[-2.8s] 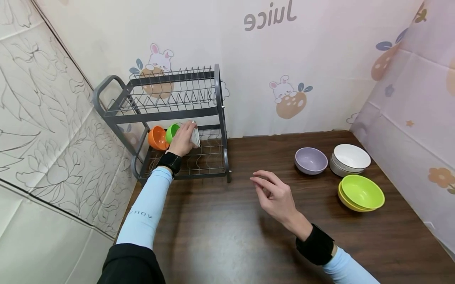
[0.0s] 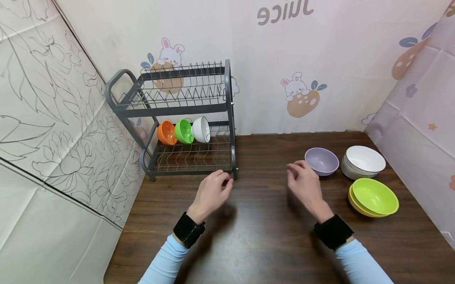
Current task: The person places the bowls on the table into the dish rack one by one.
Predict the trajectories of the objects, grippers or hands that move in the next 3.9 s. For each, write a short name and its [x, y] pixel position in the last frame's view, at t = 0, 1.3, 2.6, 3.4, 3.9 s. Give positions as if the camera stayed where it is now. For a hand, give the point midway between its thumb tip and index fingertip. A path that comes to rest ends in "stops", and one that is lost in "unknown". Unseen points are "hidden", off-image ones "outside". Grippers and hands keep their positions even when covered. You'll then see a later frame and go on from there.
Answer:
purple bowl: [321, 162] [322, 161] [310, 152] [297, 153] [284, 157]
right hand: [296, 169] [322, 171] [314, 163] [301, 166] [289, 170]

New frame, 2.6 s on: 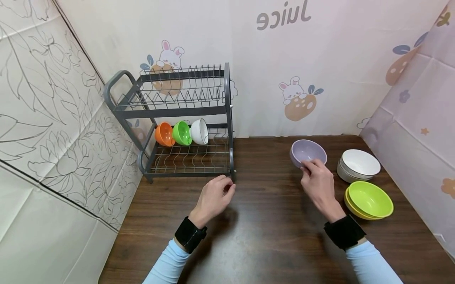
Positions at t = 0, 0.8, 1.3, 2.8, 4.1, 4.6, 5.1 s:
purple bowl: [308, 155] [295, 156] [283, 159] [256, 167] [231, 164] [212, 158] [209, 151]
left hand: [240, 189] [241, 188] [244, 187] [258, 174] [236, 173] [219, 167] [216, 157]
right hand: [311, 166] [299, 169] [287, 173] [266, 187] [264, 178] [267, 179] [269, 179]

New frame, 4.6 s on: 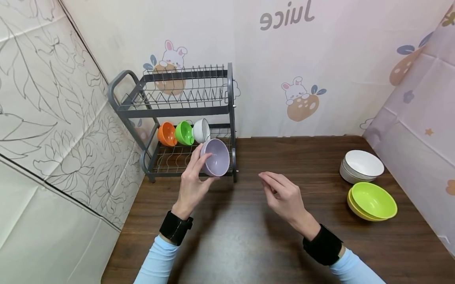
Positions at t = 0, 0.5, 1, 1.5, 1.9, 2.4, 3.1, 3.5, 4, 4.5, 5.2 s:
purple bowl: [215, 158] [212, 150] [216, 144] [218, 139] [219, 135] stops
left hand: [221, 167] [219, 157] [224, 150] [226, 142] [228, 138] [228, 135] [229, 132] [229, 130] [230, 131] [226, 137] [243, 195]
right hand: [270, 179] [272, 179] [274, 180] [276, 181] [276, 182] [278, 183] [278, 183] [279, 183] [278, 184] [274, 185] [260, 193]

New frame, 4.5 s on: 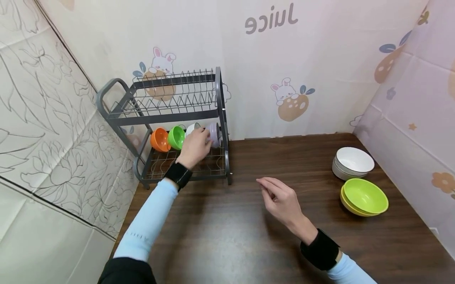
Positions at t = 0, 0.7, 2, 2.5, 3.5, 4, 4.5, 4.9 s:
lime green bowl: [365, 196] [365, 196] [365, 196] [364, 195] [362, 187] [346, 177] [331, 171] [318, 167]
left hand: [218, 140] [237, 196] [239, 203] [240, 204] stops
right hand: [266, 186] [253, 194] [362, 206] [365, 206] [366, 197] [351, 188] [337, 182] [325, 181]

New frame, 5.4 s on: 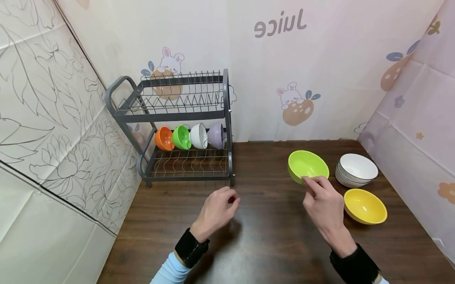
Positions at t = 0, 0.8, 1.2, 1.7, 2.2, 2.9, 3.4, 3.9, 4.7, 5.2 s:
lime green bowl: [308, 168] [289, 163] [277, 164] [264, 168] [256, 172] [248, 174] [225, 171] [211, 168] [185, 161] [170, 156]
left hand: [246, 204] [250, 192] [256, 179] [256, 174] [256, 175] [251, 178] [231, 177] [217, 174] [191, 165] [177, 159]
right hand: [315, 183] [297, 180] [286, 182] [273, 187] [267, 192] [258, 196] [261, 191] [263, 189] stops

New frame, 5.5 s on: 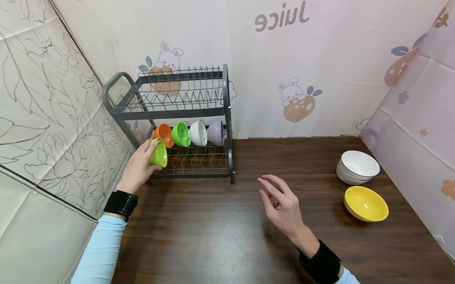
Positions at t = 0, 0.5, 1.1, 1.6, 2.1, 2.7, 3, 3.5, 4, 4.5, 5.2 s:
white ribbed bowl with dark rim: [359, 166] [359, 166] [359, 166] [359, 166] [359, 166] [359, 166] [359, 166] [359, 167] [358, 167] [358, 162] [325, 156]
left hand: [166, 156] [162, 157] [164, 159] [162, 160] [174, 161] [218, 184] [228, 186] [231, 186] [231, 188] [232, 187] [235, 187]
right hand: [267, 188] [267, 189] [267, 190] [267, 191] [286, 194] [365, 174] [366, 176] [363, 178] [361, 179] [362, 173] [336, 169]

